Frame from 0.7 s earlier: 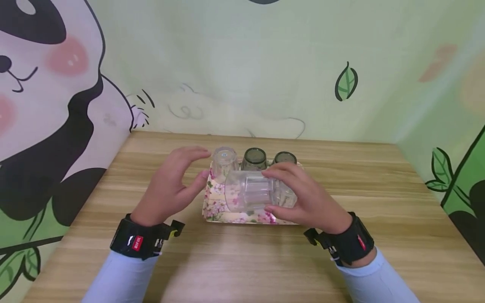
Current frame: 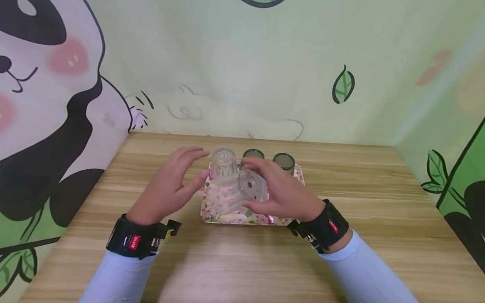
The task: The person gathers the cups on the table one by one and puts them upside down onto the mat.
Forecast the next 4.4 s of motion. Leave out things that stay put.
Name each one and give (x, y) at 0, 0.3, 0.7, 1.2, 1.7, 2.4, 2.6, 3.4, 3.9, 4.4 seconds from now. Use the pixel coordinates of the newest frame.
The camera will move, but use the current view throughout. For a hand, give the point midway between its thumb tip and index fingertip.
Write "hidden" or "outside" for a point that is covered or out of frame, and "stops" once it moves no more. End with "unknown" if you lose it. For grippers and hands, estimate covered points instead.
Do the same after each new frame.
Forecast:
clear plastic cup: (242, 189) (239, 190) (234, 189) (229, 190) (227, 189) (225, 191) (224, 191) (222, 195) stops
right hand: (240, 181) (234, 181) (228, 180) (225, 181) (222, 180) (219, 181) (218, 182) stops

